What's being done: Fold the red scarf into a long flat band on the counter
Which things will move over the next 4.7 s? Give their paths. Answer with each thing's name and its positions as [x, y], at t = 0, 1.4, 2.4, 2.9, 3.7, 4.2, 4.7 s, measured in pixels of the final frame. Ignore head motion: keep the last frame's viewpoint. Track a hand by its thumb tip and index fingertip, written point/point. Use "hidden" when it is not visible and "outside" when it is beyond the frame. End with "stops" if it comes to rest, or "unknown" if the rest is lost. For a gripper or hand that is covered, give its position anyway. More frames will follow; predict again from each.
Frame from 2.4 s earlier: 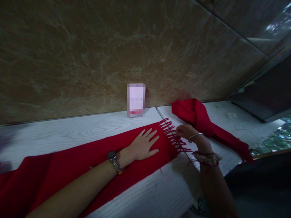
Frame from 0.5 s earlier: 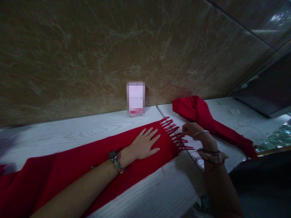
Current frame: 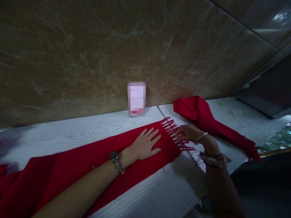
red fringed scarf: [102, 168] [100, 168] [101, 167] [101, 166] [89, 178] [93, 174] [95, 172]
left hand: [161, 150]/[160, 137] [160, 150]/[160, 137] [163, 163]/[167, 150] [161, 161]/[165, 151] [126, 192]/[133, 174] [135, 185]/[137, 173] [142, 183]/[141, 172]
right hand: [178, 138]/[176, 138] [188, 135]/[184, 137] [178, 144]/[178, 147] [187, 139]/[182, 142] [165, 160]/[159, 162] [159, 167]/[156, 166] [157, 158]/[152, 162]

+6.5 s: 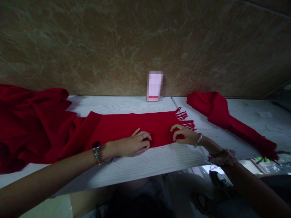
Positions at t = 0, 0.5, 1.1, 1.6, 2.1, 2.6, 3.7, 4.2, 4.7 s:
left hand: [144, 149]/[146, 152] [154, 141]/[158, 130] [152, 148]/[159, 136] [154, 141]/[158, 127] unknown
right hand: [176, 140]/[174, 142] [169, 138]/[162, 138] [167, 145]/[164, 146] [169, 131]/[165, 129] [171, 145]/[170, 125] [173, 137]/[171, 120] [175, 133]/[169, 133] [176, 131]/[174, 134] [180, 133]/[179, 139]

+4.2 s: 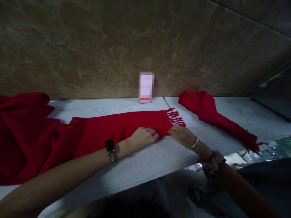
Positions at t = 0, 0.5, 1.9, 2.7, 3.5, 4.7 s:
left hand: [151, 137]/[152, 138] [153, 141]/[156, 141] [159, 127]/[165, 124] [152, 133]/[157, 124] [151, 133]/[157, 123] [126, 134]/[128, 117]
right hand: [169, 132]/[168, 135] [173, 134]/[173, 139] [178, 137]/[168, 137] [189, 136]/[184, 139] [185, 134]/[181, 136] [145, 136]/[142, 120]

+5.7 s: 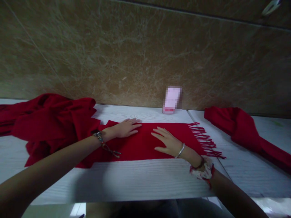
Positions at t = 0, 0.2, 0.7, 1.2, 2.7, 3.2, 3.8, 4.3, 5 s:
red fringed scarf: [135, 141] [135, 141] [135, 141] [143, 137] [156, 139] [154, 136] [155, 139] [153, 142] [151, 141]
left hand: [137, 131]/[142, 126] [139, 125]/[140, 124] [143, 124]/[142, 125] [155, 115]/[153, 116] [180, 147]/[180, 130] [160, 147]/[174, 144] [173, 155]/[179, 148] [177, 143]/[174, 128] [167, 142]/[164, 126]
right hand: [154, 149]/[150, 134] [144, 159]/[141, 152] [143, 151]/[142, 152] [161, 148]/[153, 144] [206, 150]/[196, 144] [205, 150]/[196, 147] [201, 154]/[195, 150] [177, 139]/[178, 128] [179, 134]/[178, 122]

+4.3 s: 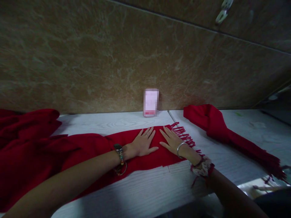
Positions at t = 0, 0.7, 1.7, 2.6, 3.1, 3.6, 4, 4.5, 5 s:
red fringed scarf: [134, 150] [132, 150] [126, 139] [122, 142] [121, 142] [120, 143] stops
left hand: [158, 148]/[155, 132] [147, 149]/[145, 131] [105, 136]/[111, 126] [57, 148]/[65, 136] unknown
right hand: [159, 142]/[159, 130] [160, 137]/[159, 125] [157, 134]/[158, 123] [121, 153]/[120, 134] [124, 150]/[120, 138] [126, 147]/[117, 143] [124, 155]/[114, 154] [123, 158]/[114, 159] [123, 160]/[115, 160]

